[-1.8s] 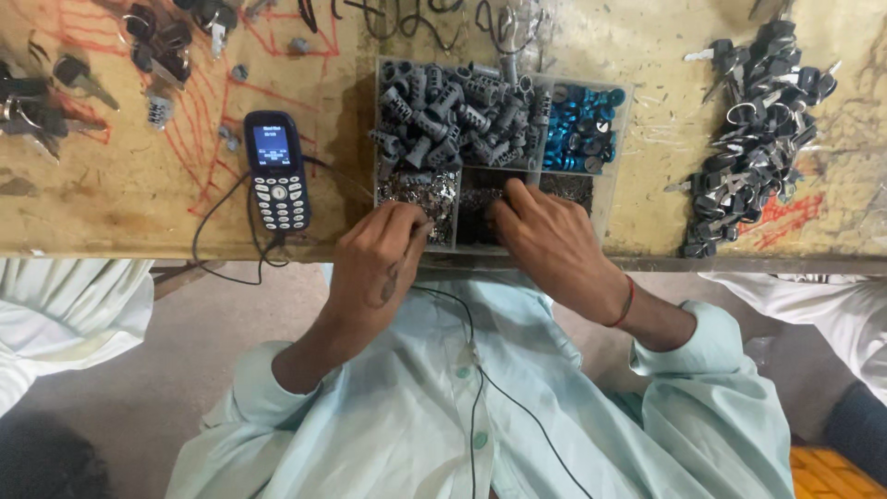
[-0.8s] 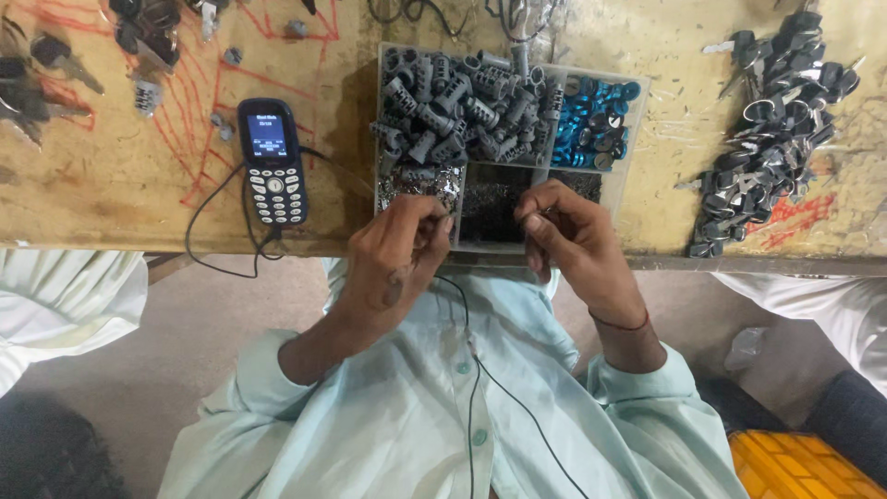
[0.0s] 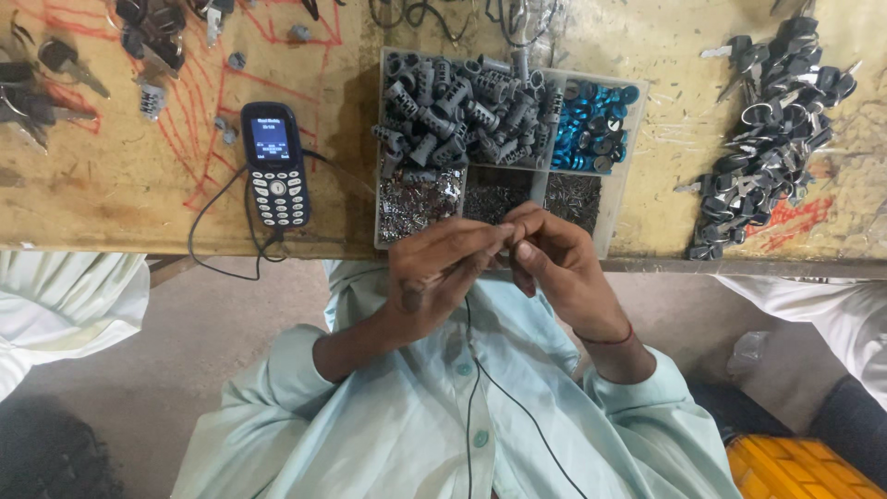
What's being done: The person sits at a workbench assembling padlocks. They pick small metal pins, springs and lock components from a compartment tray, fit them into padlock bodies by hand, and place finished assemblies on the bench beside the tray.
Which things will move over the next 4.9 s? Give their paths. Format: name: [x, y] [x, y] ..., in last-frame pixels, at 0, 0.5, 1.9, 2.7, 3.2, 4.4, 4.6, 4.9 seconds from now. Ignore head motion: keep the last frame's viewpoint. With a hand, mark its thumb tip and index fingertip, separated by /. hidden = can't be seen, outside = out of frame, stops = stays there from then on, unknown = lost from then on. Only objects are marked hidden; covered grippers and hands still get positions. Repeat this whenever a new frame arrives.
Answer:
left hand: [490, 249]/[502, 227] [499, 259]/[503, 241] [506, 259]/[516, 252] [501, 285]/[507, 273] [513, 272]/[515, 268] [507, 252]/[499, 246] [499, 253]/[496, 248] [512, 281]/[511, 248]
right hand: [523, 244]/[511, 244] [521, 254]/[520, 248] [534, 268]/[539, 263] [523, 281]/[525, 274] [581, 120]/[568, 98] [529, 257]/[516, 240] [523, 262]/[517, 243] [511, 263]/[524, 239]

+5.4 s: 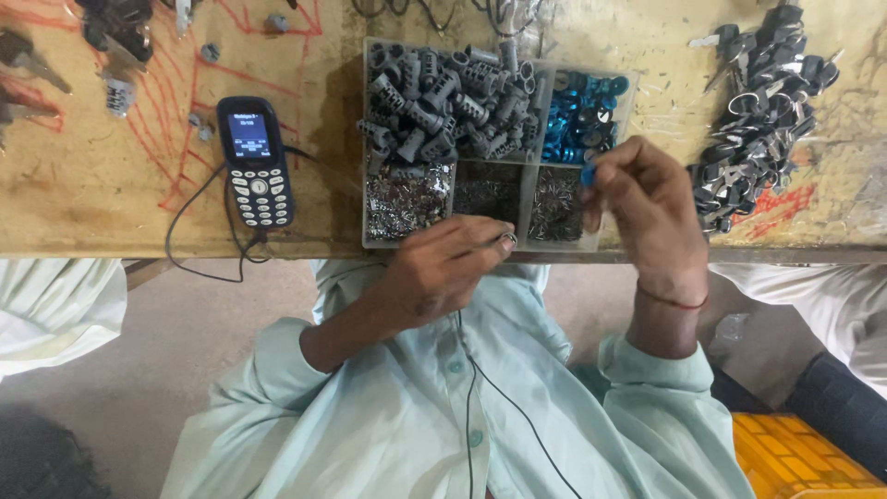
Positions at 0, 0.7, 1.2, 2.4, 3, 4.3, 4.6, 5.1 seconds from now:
grey lock cylinder: [507, 240] [495, 270] [492, 247] [516, 251] hidden [633, 165] stops
blue lock cap: [589, 175] [506, 267] [506, 250] hidden hidden [638, 180] stops
black-headed keys on a ring: hidden hidden hidden [558, 259] [569, 247] [646, 199] stops
left hand: [497, 259]/[507, 249] [491, 279]/[508, 246] [492, 255]/[503, 234] [491, 274]/[512, 241] [530, 271]/[535, 217] [425, 233]/[420, 220] [438, 235]/[441, 215] [493, 242]/[497, 221]
right hand: [597, 174]/[590, 173] [493, 267]/[503, 246] [684, 199]/[680, 186] [557, 263]/[559, 235] [579, 238]/[570, 197] [511, 214]/[514, 207] [522, 214]/[516, 214] [517, 232]/[519, 224]

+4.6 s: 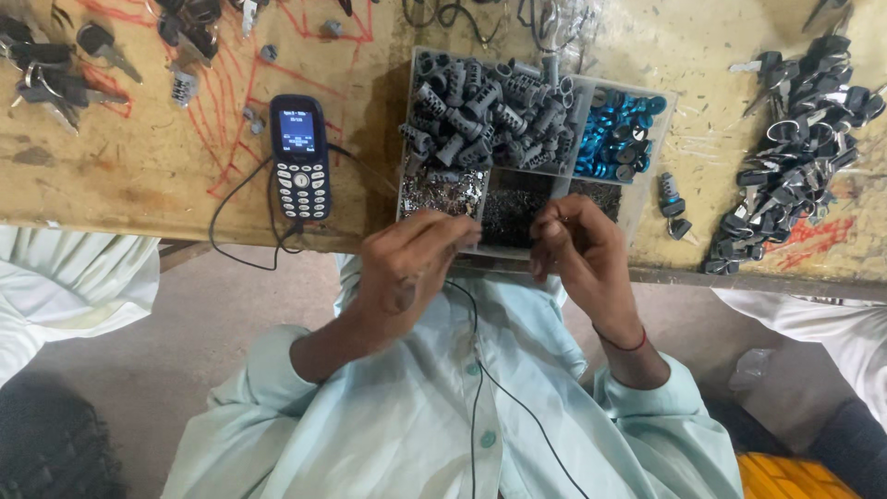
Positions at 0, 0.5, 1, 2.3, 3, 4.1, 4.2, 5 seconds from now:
grey lock cylinder: hidden hidden hidden hidden hidden hidden [572, 142] [547, 262]
left hand: [466, 240]/[471, 220] [520, 251]/[526, 231] [519, 255]/[527, 241] [513, 260]/[514, 250] [513, 261]/[521, 254] [516, 270]/[520, 265] [516, 260]/[519, 259] [534, 271]/[529, 265]
right hand: [550, 226]/[543, 226] [544, 243]/[546, 235] [537, 249]/[553, 240] [572, 237]/[577, 226] [536, 266]/[541, 263] [576, 204]/[579, 188] [579, 163]/[596, 136] [550, 258]/[557, 243]

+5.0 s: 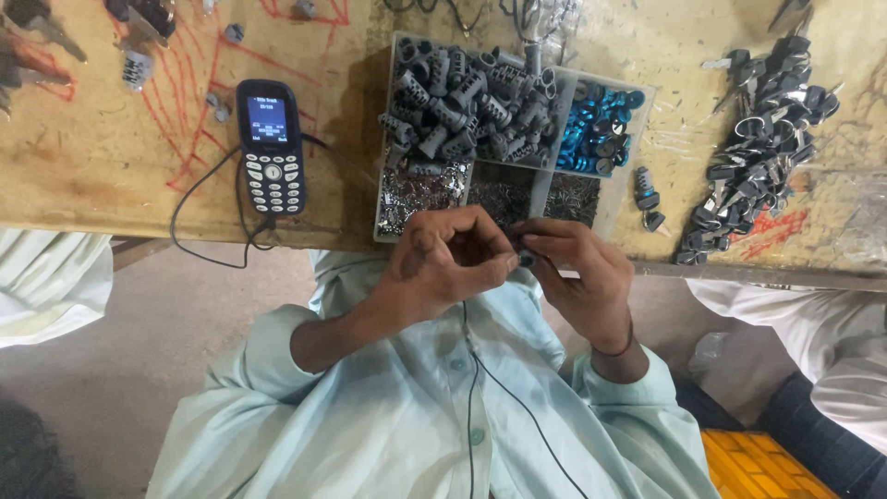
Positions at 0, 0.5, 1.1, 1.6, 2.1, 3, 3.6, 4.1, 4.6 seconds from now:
grey lock cylinder: [524, 255] [518, 249] [514, 257] [524, 256] [504, 275] [511, 262] [540, 323] hidden hidden
blue lock cap: hidden hidden hidden [538, 259] [516, 271] [522, 264] [538, 306] hidden hidden
black-headed keys on a ring: hidden hidden hidden hidden hidden [539, 232] [523, 271] hidden hidden
left hand: [511, 264]/[506, 258] [507, 260]/[496, 258] [508, 271]/[512, 250] [507, 281]/[512, 269] [511, 283]/[532, 238] [506, 270]/[521, 238] [510, 312]/[501, 296] [427, 236]/[437, 200] [430, 234]/[421, 223]
right hand: [527, 250]/[534, 235] [529, 252]/[518, 232] [541, 233]/[536, 211] [560, 253]/[553, 235] [517, 280]/[525, 236] [538, 250]/[578, 244] [518, 341]/[520, 269] [507, 232]/[512, 219] [507, 219]/[508, 208]

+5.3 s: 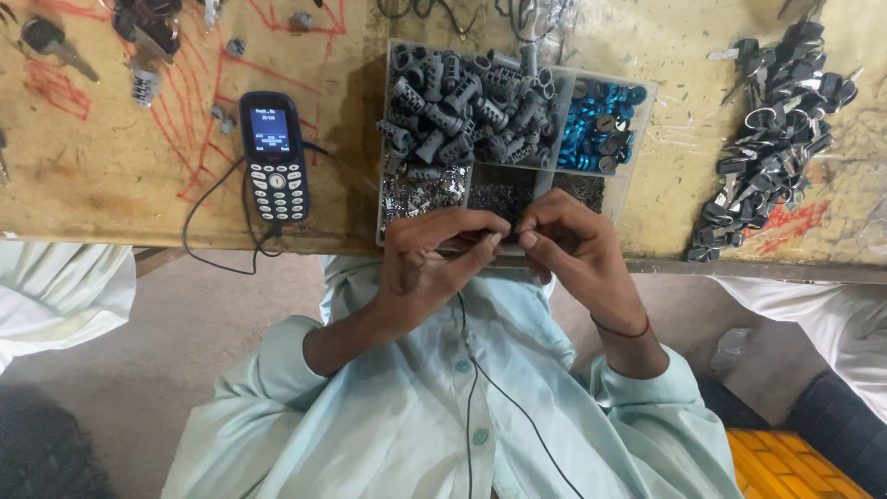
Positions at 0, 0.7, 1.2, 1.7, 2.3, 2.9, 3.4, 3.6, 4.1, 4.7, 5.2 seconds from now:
grey lock cylinder: hidden hidden hidden hidden hidden hidden hidden [567, 120] [531, 255] [527, 253] [529, 242]
left hand: [493, 238]/[499, 223] [493, 268]/[508, 260] [502, 273]/[508, 266] [491, 248]/[490, 239] [510, 264]/[516, 257] [510, 265]/[511, 254] [511, 266]/[518, 261] [515, 270]/[518, 267] [515, 264]/[505, 262] [525, 267]/[520, 238] [506, 260]/[529, 245]
right hand: [527, 238]/[524, 236] [518, 261]/[518, 254] [519, 270]/[527, 234] [580, 232]/[583, 217] [528, 272]/[537, 261] [530, 272]/[537, 261] [544, 209]/[557, 183] [570, 138]/[585, 112] [529, 260]/[534, 237] [525, 262]/[534, 232] [623, 179]/[615, 160]

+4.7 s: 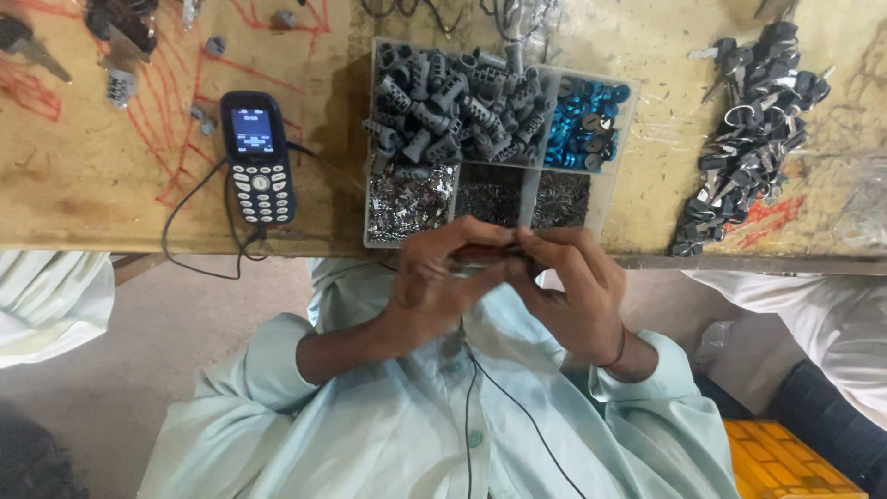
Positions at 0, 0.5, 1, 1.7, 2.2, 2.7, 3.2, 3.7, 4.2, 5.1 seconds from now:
grey lock cylinder: [516, 252] [517, 241] [508, 242] [496, 243] [490, 261] [567, 212] [667, 148] stops
blue lock cap: hidden [602, 171] [568, 198] [509, 244] [504, 264] [572, 219] [659, 162] stops
black-headed keys on a ring: hidden hidden hidden [768, 113] [529, 270] [703, 170] [644, 188] stops
left hand: [514, 266]/[508, 237] [495, 259]/[517, 244] [482, 294]/[510, 270] [502, 256]/[513, 229] [497, 280]/[505, 256] [481, 260]/[473, 233] [416, 228]/[408, 214] [421, 242]/[414, 227] [493, 252]/[501, 230] [490, 267]/[471, 234]
right hand: [514, 261]/[522, 230] [608, 177]/[600, 158] [510, 289]/[529, 255] [756, 118]/[736, 131] [533, 281]/[524, 232] [668, 185]/[739, 141] [480, 220]/[486, 209] [505, 228]/[507, 217] [517, 247]/[517, 240] [517, 268]/[516, 256]

